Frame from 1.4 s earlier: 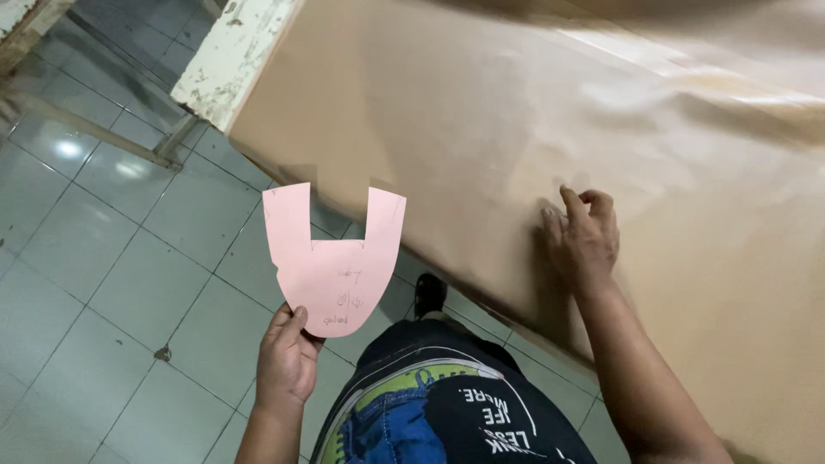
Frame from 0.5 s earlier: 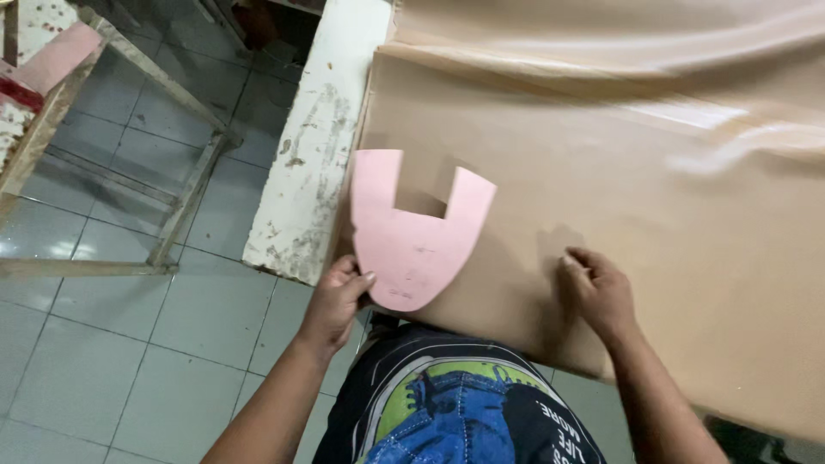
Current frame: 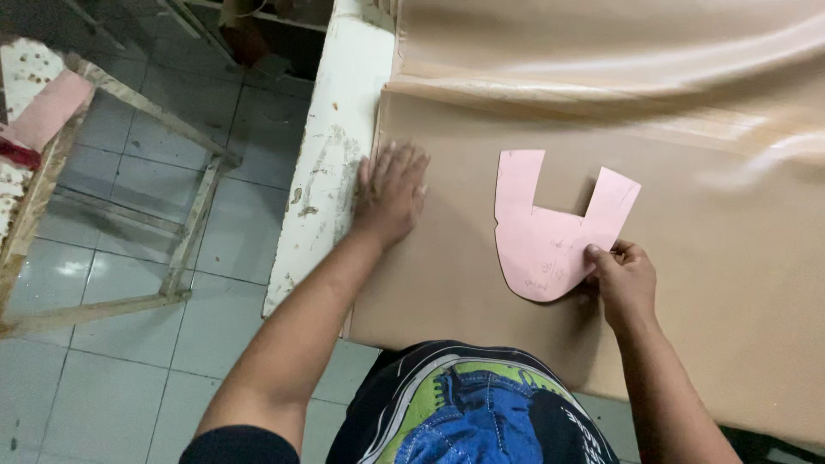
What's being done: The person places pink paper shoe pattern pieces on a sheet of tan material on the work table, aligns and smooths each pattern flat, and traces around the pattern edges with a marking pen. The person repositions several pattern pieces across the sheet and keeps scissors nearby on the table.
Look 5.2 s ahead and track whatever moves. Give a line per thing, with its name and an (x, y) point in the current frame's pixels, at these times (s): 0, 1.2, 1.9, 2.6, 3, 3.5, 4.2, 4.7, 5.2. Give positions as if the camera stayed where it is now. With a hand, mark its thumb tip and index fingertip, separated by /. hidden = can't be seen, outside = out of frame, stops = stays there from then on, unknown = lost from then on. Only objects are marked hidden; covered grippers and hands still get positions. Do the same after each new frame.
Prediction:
pink U-shaped paper shoe pattern: (553, 240) (453, 185) (447, 193) (449, 200) (449, 204) (451, 199) (456, 198) (459, 195) (461, 185)
thin marking pen: hidden (515, 181) (524, 176) (526, 182) hidden hidden hidden hidden (488, 157)
left hand: (424, 187)/(427, 156) (398, 204)/(394, 162) (393, 214)/(388, 172) (394, 220)/(390, 181) (395, 224)/(391, 186) (400, 221)/(394, 180) (407, 223)/(398, 181) (410, 221)/(400, 176) (443, 228)/(435, 194)
right hand: (593, 248)/(602, 245) (488, 192)/(514, 185) (497, 198)/(528, 150) (499, 205)/(526, 157) (499, 208)/(530, 153) (503, 205)/(536, 150) (506, 203)/(537, 145) (507, 202)/(538, 146) (498, 143)/(491, 143)

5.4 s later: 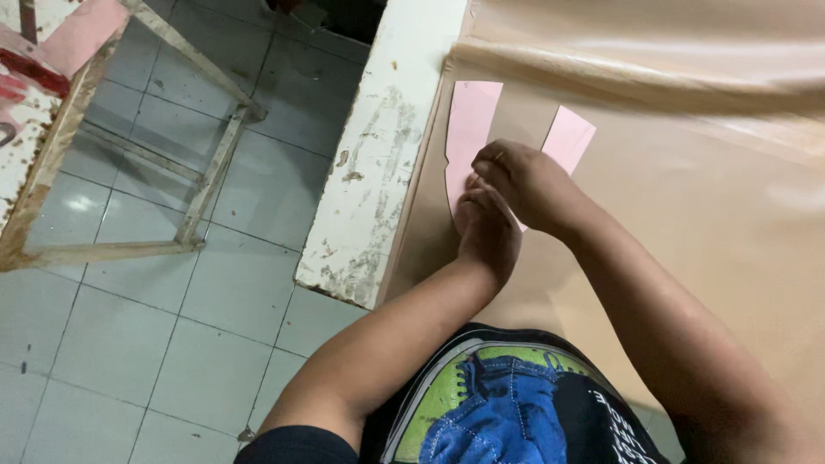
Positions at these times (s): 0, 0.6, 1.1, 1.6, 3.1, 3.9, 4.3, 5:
thin marking pen: (531, 139) (492, 107) (461, 82) hidden (569, 94) (564, 191) (562, 164) (558, 111)
left hand: (491, 222)/(490, 190) (505, 228)/(500, 201) (472, 177)/(480, 124) (469, 186)/(478, 112) (475, 181)/(523, 149) (479, 213)/(484, 132) (475, 209)/(470, 136) (455, 167)/(467, 136)
right hand: (485, 170)/(485, 164) (463, 161)/(457, 162) (467, 69)/(469, 70) (477, 48)/(477, 49) (581, 84)/(582, 81) (574, 193)/(574, 189) (494, 255)/(492, 247) (559, 130)/(552, 115)

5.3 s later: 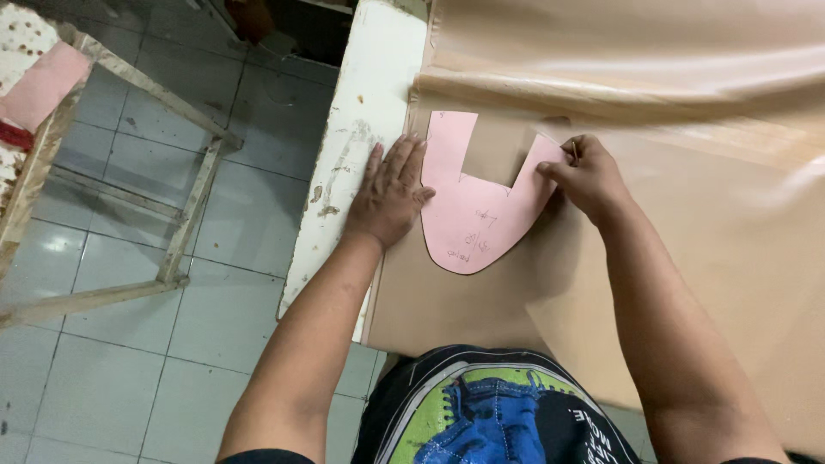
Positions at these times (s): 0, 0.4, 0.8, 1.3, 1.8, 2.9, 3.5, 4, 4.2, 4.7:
pink U-shaped paper shoe pattern: (480, 211) (636, 181) (628, 219) (619, 223) (615, 225) (624, 231) stops
thin marking pen: (574, 151) (705, 315) (681, 287) hidden hidden hidden hidden hidden hidden hidden
left hand: (430, 189)/(420, 143) (407, 183)/(417, 149) (437, 204)/(449, 183) (514, 274)/(522, 252) (511, 276)/(520, 255) stops
right hand: (542, 163)/(560, 151) (732, 257)/(730, 257) (651, 289)/(666, 277) (634, 285)/(649, 272) (630, 287)/(646, 275) stops

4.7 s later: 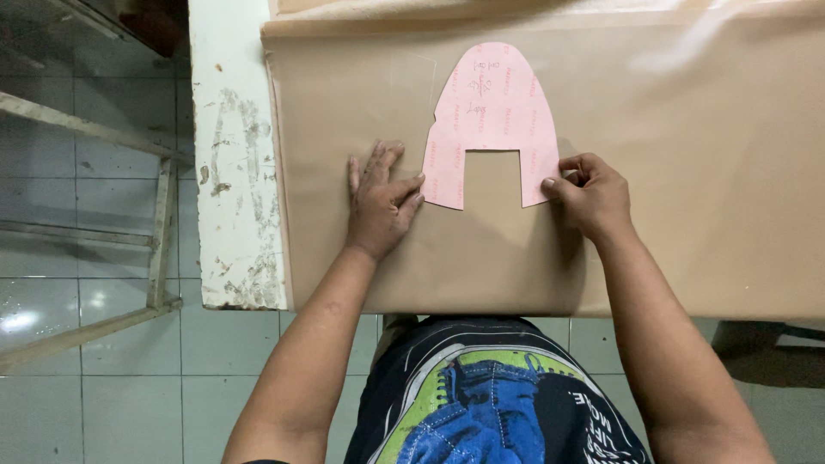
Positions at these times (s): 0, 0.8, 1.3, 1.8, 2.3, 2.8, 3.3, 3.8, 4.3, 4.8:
thin marking pen: hidden (579, 168) (583, 165) (581, 165) (582, 165) (582, 164) (583, 163) (583, 164) (580, 163) (553, 121)
left hand: (419, 198)/(423, 182) (420, 200)/(424, 185) (423, 205)/(427, 189) (421, 201)/(425, 190) (423, 202)/(426, 190) (424, 201)/(426, 182) (426, 204)/(428, 178) (425, 206)/(424, 178) (518, 196)/(512, 146) (538, 198)/(520, 140)
right hand: (548, 183)/(560, 171) (549, 182)/(563, 171) (552, 183)/(566, 173) (551, 185)/(567, 173) (550, 183)/(566, 171) (550, 182)/(566, 172) (551, 182)/(567, 176) (551, 183)/(569, 181) (547, 184)/(569, 183) (549, 117)/(542, 118)

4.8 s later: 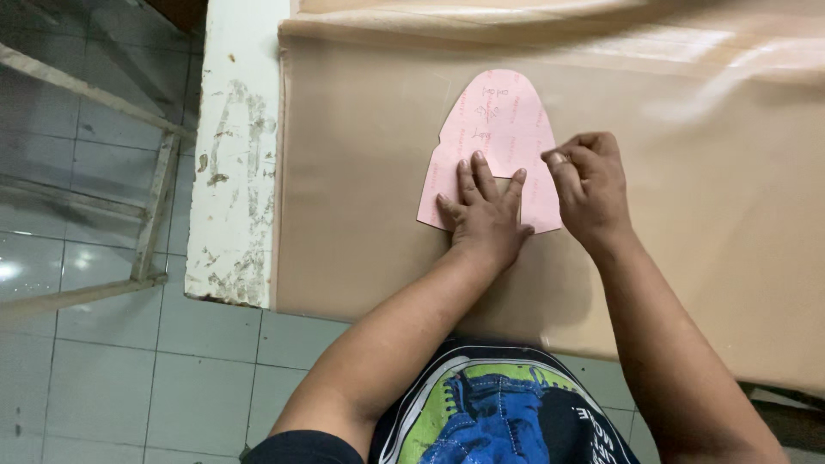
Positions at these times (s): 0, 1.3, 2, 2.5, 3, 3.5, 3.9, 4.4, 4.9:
thin marking pen: (556, 157) (494, 66) (564, 222) (544, 231) (526, 237) (524, 173) (464, 171) (463, 238) (421, 219)
left hand: (532, 228)/(521, 169) (528, 233)/(529, 157) (525, 227)/(517, 159) (519, 222)/(509, 157) (464, 185)/(474, 156) (448, 169)/(464, 155) (447, 167)/(465, 155) (438, 209)/(470, 154) (434, 207)/(465, 154)
right hand: (551, 153)/(546, 153) (499, 51)/(503, 50) (576, 224)/(579, 221) (548, 238)/(553, 234) (533, 243)/(536, 238) (528, 173)/(531, 169) (472, 180)/(473, 173) (473, 248)/(474, 242) (428, 235)/(427, 226)

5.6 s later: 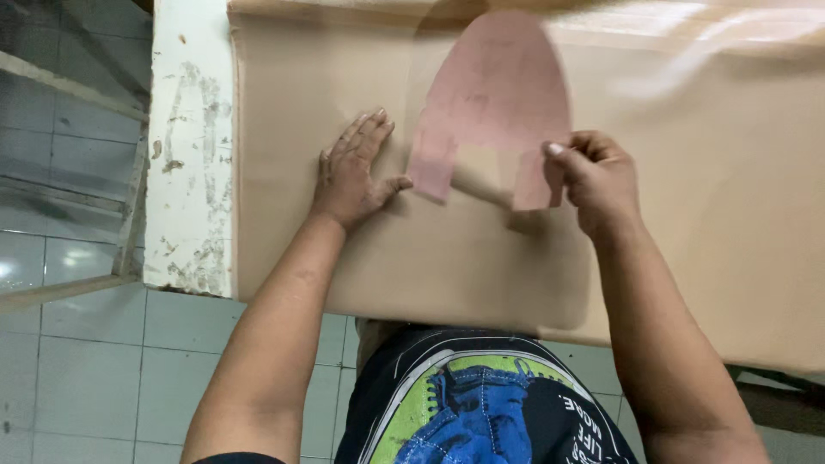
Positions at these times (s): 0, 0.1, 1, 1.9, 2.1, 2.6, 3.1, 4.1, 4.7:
pink U-shaped paper shoe pattern: (494, 106) (589, 54) (588, 159) (578, 156) (586, 158) stops
left hand: (413, 184)/(388, 121) (407, 176)/(390, 126) (541, 187)/(532, 136) (523, 177)/(526, 133) (538, 184)/(525, 133) (540, 187)/(531, 137) (545, 189)/(533, 141) stops
right hand: (554, 147)/(562, 147) (645, 128)/(643, 123) (652, 148)/(669, 142) (648, 159)/(681, 108) (652, 161)/(679, 112) (657, 158)/(678, 107) stops

